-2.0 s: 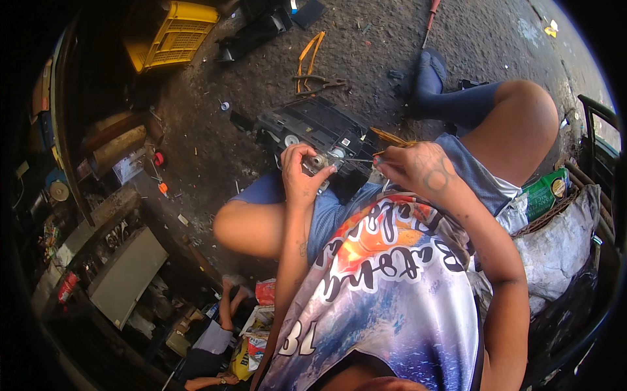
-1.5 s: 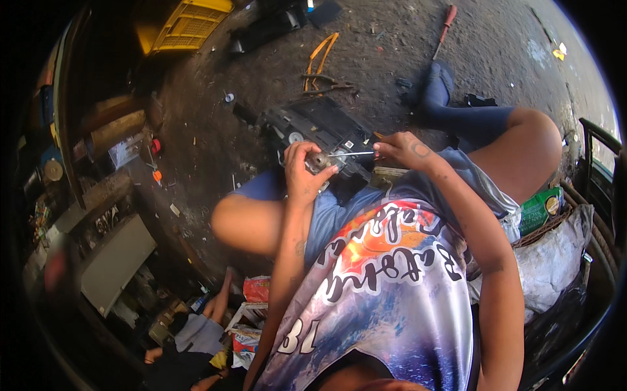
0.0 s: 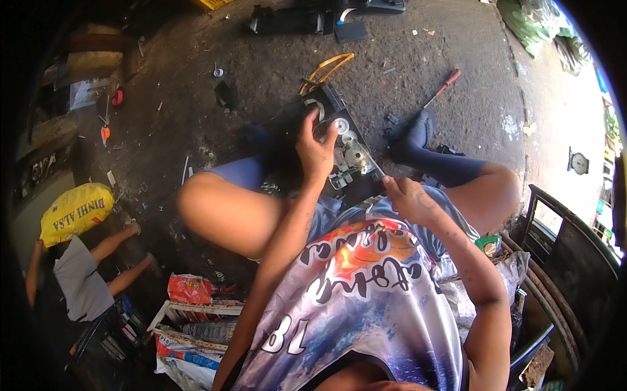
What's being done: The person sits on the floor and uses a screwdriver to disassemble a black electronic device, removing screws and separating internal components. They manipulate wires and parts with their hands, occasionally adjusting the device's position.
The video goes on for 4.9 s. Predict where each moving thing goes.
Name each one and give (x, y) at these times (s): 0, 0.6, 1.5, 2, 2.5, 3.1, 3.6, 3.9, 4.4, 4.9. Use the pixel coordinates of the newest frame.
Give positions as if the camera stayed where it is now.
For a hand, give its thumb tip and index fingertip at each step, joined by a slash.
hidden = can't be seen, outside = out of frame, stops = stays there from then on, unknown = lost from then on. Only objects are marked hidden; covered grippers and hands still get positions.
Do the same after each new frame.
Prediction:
black printer chassis: (338, 142) (334, 147) (331, 146) (334, 140) (353, 137) (333, 145) (323, 150) (325, 147) (340, 139) (361, 107)
long screwdriver with green-capped handle: (379, 171) (378, 159) (379, 147) (344, 134) (397, 109) hidden hidden hidden hidden hidden
left hand: (335, 123)/(317, 109) (332, 126)/(315, 110) (326, 124)/(311, 110) (334, 117)/(318, 105) (349, 113)/(333, 99) (316, 127)/(303, 118) (307, 139)/(313, 143) (308, 138)/(315, 150) (328, 130)/(328, 138) (355, 110)/(350, 111)
right hand: (386, 180)/(391, 193) (388, 163)/(396, 172) (372, 166)/(381, 165) (348, 151)/(356, 141) (379, 130)/(382, 131) (483, 327)/(462, 318) (401, 277)/(383, 263) (418, 306)/(403, 294) (473, 374)/(473, 373) (481, 385)/(489, 389)

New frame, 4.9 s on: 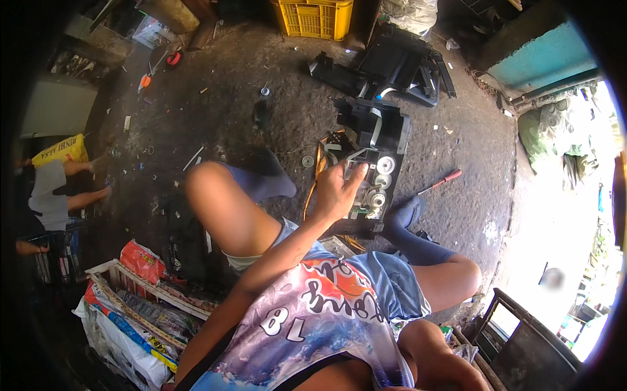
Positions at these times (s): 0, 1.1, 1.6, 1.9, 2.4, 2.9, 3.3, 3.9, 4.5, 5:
black printer chassis: (370, 166) (358, 187) (355, 190) (353, 191) (363, 194) (372, 195) (377, 191) (369, 189) (380, 197) (381, 200)
long screwdriver with green-capped handle: hidden (385, 184) (378, 171) (401, 166) (434, 167) (420, 169) (410, 171) (407, 180) (424, 197) (437, 210)
white ribbon cables: (376, 127) (376, 127) (376, 127) (377, 190) (390, 188) (385, 182) (382, 177) (335, 179) (300, 139) (328, 188)
left hand: (365, 165)/(360, 167) (360, 225)/(353, 222) (365, 219)/(358, 216) (367, 216)/(362, 213) (378, 218)/(371, 217) (395, 227)/(387, 227) (374, 198)/(374, 199) (346, 177)/(350, 192) (301, 145)/(299, 165) (332, 188)/(340, 195)
right hand: outside (390, 200)/(401, 192) (387, 192)/(393, 192) (392, 186)/(395, 190) (399, 184)/(397, 182) (415, 198)/(417, 193) (392, 185)/(396, 185) (402, 196)/(412, 185) (428, 202)/(427, 199) (426, 209)/(427, 205)

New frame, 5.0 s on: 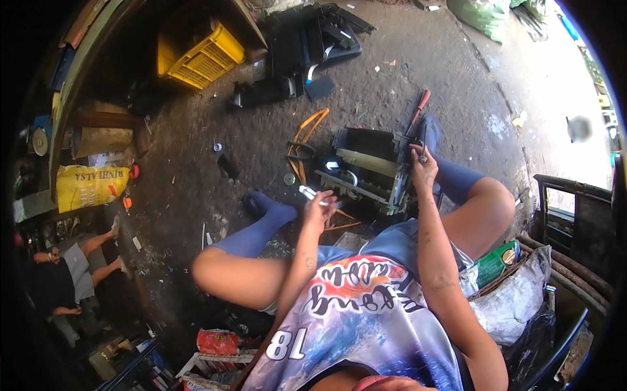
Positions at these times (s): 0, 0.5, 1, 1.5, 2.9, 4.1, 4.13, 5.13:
black printer chassis: (367, 171) (367, 170) (371, 171) (370, 172) (313, 155) stops
long screwdriver with green-capped handle: (424, 145) (420, 144) (434, 145) (434, 145) (341, 155) (340, 164) (341, 164) (462, 119)
white ribbon cables: (312, 195) (338, 172) (353, 186) (345, 182) (284, 194) (315, 168) (317, 169) (410, 132)
left hand: (318, 190)/(330, 191) (341, 171)/(336, 172) (364, 201)/(361, 198) (354, 190)/(355, 196) (297, 187)/(302, 189) (288, 158)/(283, 162) (288, 158)/(283, 162) (290, 150)/(284, 158)
right hand: (413, 151)/(413, 147) (410, 148)/(409, 141) (420, 150)/(417, 145) (418, 151)/(416, 147) (331, 166)/(331, 169) (325, 161)/(326, 170) (325, 162)/(327, 170) (448, 115)/(443, 125)

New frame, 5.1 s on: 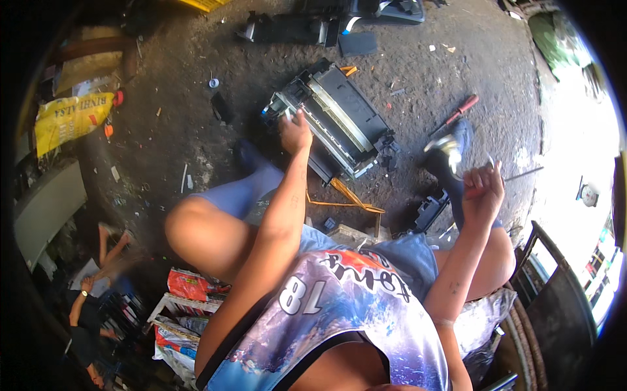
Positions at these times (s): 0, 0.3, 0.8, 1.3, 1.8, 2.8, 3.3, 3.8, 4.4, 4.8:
black printer chassis: (329, 122) (323, 120) (323, 120) (323, 120) (323, 120) (326, 125) (330, 135) (352, 156) (376, 184) (394, 179)
long screwdriver with green-capped handle: (511, 178) (448, 185) (521, 244) hidden hidden (400, 172) (450, 153) (456, 133) (477, 154) (519, 179)
white ribbon cables: (451, 156) (368, 216) (509, 230) (494, 284) hidden hidden hidden hidden hidden hidden
left hand: (299, 110)/(289, 116) (325, 154)/(341, 158) (354, 204)/(353, 184) (338, 204)/(339, 192) (320, 171)/(315, 168) (316, 149)/(300, 142) (308, 154)/(296, 144) (319, 182)/(316, 159) (323, 223)/(311, 203) (337, 247)/(325, 237)
right hand: (500, 163)/(490, 172) (441, 175)/(411, 173) (504, 236)/(497, 232) (489, 287)/(483, 283) (456, 275)/(448, 278) (411, 197)/(416, 185) (452, 178)/(458, 169) (437, 160)/(440, 157) (444, 183)/(448, 159) (471, 218)/(472, 165)

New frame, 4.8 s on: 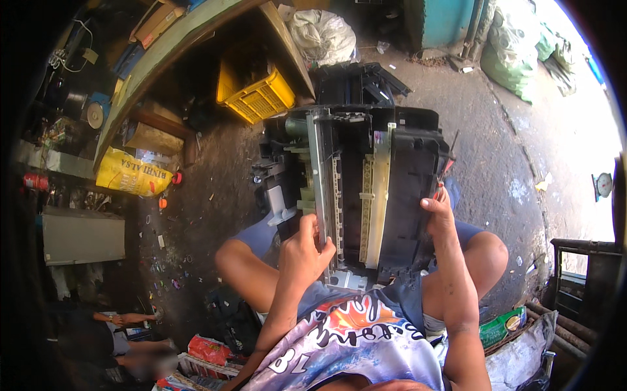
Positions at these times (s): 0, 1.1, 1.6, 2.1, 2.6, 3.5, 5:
black printer chassis: (358, 191) (356, 187) (360, 186) (361, 187) (366, 195) (401, 181) (346, 226)
long screwdriver with green-capped handle: (447, 164) (419, 168) (424, 166) (408, 170) (434, 179) (480, 157) (400, 228)
left hand: (329, 239)/(317, 222) (368, 209)/(348, 193) (376, 215)/(370, 196) (376, 210)/(367, 194) (376, 225)/(372, 210) (328, 221)/(332, 225) (327, 262)/(319, 249)
right hand: (421, 204)/(414, 175) (387, 208)/(403, 192) (393, 205)/(407, 190) (386, 204)/(397, 190) (399, 211)/(417, 198) (454, 183)/(449, 162) (401, 233)/(406, 235)

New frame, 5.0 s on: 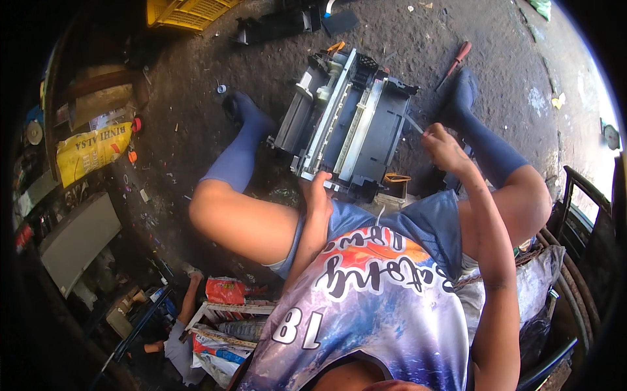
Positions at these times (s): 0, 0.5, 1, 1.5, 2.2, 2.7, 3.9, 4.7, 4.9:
black printer chassis: (345, 125) (338, 109) (334, 109) (337, 111) (341, 105) (350, 102) (360, 103) stops
long screwdriver with green-capped handle: (418, 128) (386, 140) (357, 148) (341, 170) (338, 162) (335, 160) (344, 166) (349, 157) (358, 155)
left hand: (328, 176)/(315, 159) (320, 155)/(281, 138) (308, 152)/(275, 136) (315, 147)/(281, 138) (319, 147)/(283, 131) (328, 141)/(289, 117) (330, 165)/(295, 121) (331, 159)/(295, 118) (332, 160)/(293, 120)
right hand: (422, 135)/(425, 136) (405, 148)/(404, 139) (369, 151)/(374, 151) (349, 174)/(353, 177) (346, 164)/(345, 174) (345, 179)/(347, 157) (352, 171)/(352, 173) (361, 178)/(360, 160) (374, 156)/(373, 144)

